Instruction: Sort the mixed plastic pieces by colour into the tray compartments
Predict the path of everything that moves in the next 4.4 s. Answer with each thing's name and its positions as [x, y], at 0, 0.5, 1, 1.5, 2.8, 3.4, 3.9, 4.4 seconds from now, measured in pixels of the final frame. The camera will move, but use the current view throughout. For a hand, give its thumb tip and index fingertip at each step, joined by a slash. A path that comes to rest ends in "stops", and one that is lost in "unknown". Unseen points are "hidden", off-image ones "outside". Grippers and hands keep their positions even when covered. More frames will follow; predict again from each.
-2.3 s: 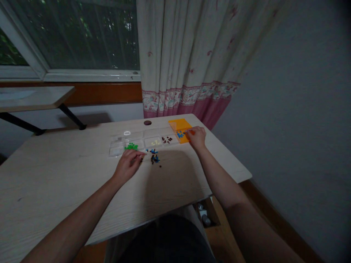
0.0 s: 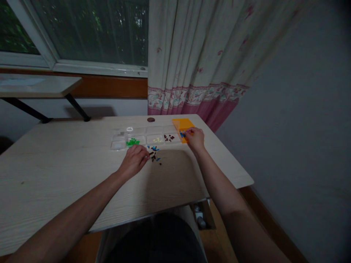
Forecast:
small blue plastic piece: [148, 148] [148, 148] [145, 148] [149, 148] [189, 133] [188, 132] [187, 132] hidden
left hand: [148, 157]/[149, 157] [146, 151]/[146, 152] [144, 149]/[145, 147] [145, 152]/[147, 147] [145, 155]/[149, 146] [145, 156]/[148, 148] [146, 156]/[149, 150] [146, 156]/[150, 151]
right hand: [185, 131]/[186, 133] [188, 131]/[189, 134] [152, 150]/[149, 147] [149, 154]/[147, 152] [191, 132]/[191, 133] [190, 133]/[189, 130] [190, 132]/[188, 130] [187, 130]/[185, 129]

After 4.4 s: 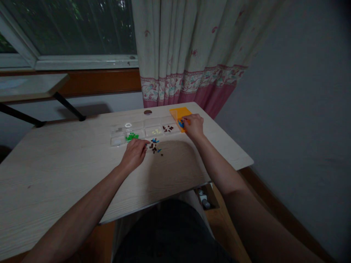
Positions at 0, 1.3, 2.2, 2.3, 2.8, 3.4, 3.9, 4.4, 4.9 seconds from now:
small blue plastic piece: hidden hidden [148, 147] [148, 148] [147, 143] [153, 139] [183, 121] [179, 121] hidden
left hand: [146, 149]/[149, 144] [147, 149]/[145, 148] [148, 149]/[146, 150] [148, 149]/[146, 150] [146, 143]/[144, 144] [144, 143]/[143, 142] [144, 143]/[145, 144] [148, 150]/[151, 143] [154, 157]/[159, 152]
right hand: [185, 119]/[183, 119] [181, 120]/[179, 120] [181, 121]/[178, 120] [179, 121]/[177, 120] [150, 148]/[148, 145] [156, 140]/[153, 141] [185, 120]/[185, 123] [180, 119]/[179, 121] [166, 129]/[165, 129]

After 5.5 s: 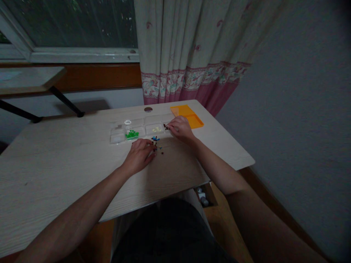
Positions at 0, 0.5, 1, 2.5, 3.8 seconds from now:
small blue plastic piece: hidden [154, 150] [154, 149] [150, 141] [184, 119]
left hand: [154, 154]/[156, 149] [153, 153]/[155, 148] [150, 151]/[155, 149] [148, 142]/[147, 144] [147, 143]/[149, 144]
right hand: [168, 126]/[166, 126] [168, 126]/[166, 127] [167, 127]/[166, 127] [152, 144]/[149, 142] [183, 116]/[180, 119]

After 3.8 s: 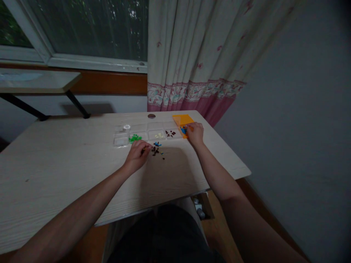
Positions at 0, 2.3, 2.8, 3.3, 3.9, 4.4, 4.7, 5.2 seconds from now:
small blue plastic piece: [156, 144] [156, 144] [156, 144] [156, 143] [155, 144] [153, 145] [174, 128] [187, 128]
left hand: [150, 147]/[151, 149] [155, 157]/[158, 148] [154, 155]/[156, 145] [153, 156]/[156, 148] [152, 149]/[153, 145] [150, 147]/[151, 150] stops

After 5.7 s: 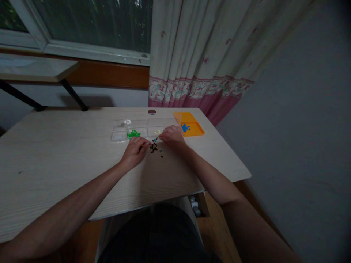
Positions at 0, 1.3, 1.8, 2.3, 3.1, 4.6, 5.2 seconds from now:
small blue plastic piece: [155, 141] [156, 140] [187, 126] [186, 128] hidden hidden hidden
small blue plastic piece: [161, 151] [161, 151] [161, 151] [161, 151] [160, 151] [188, 128] hidden
right hand: [161, 137]/[161, 137] [158, 140]/[158, 140] [186, 123]/[186, 125] [182, 125]/[181, 128] [162, 152]/[160, 153] [189, 125]/[188, 129] [157, 142]/[153, 140]

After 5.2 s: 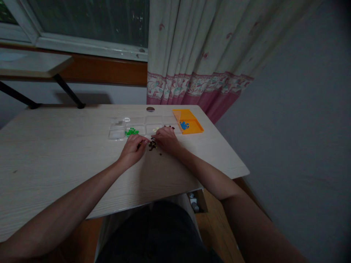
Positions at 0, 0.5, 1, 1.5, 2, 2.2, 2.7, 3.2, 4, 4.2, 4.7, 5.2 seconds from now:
small blue plastic piece: [152, 137] [153, 137] [154, 138] [185, 123] [188, 125] hidden hidden hidden hidden hidden hidden hidden
left hand: [147, 141]/[148, 143] [147, 141]/[148, 143] [147, 142]/[149, 143] [147, 142]/[149, 143] [147, 142]/[149, 143] [147, 142]/[149, 143] [148, 143]/[149, 144] [148, 142]/[149, 144] [147, 143]/[149, 143] [146, 143]/[149, 143] [151, 151]/[153, 144] [150, 150]/[151, 148]
right hand: [155, 140]/[152, 137] [155, 139]/[153, 139] [155, 139]/[155, 140] [186, 121]/[185, 121] [190, 122]/[190, 125] [186, 121]/[185, 122] [157, 138]/[155, 137] [157, 138]/[155, 139] [189, 121]/[189, 123] [189, 121]/[189, 123] [163, 144]/[159, 142] [161, 153]/[159, 155]

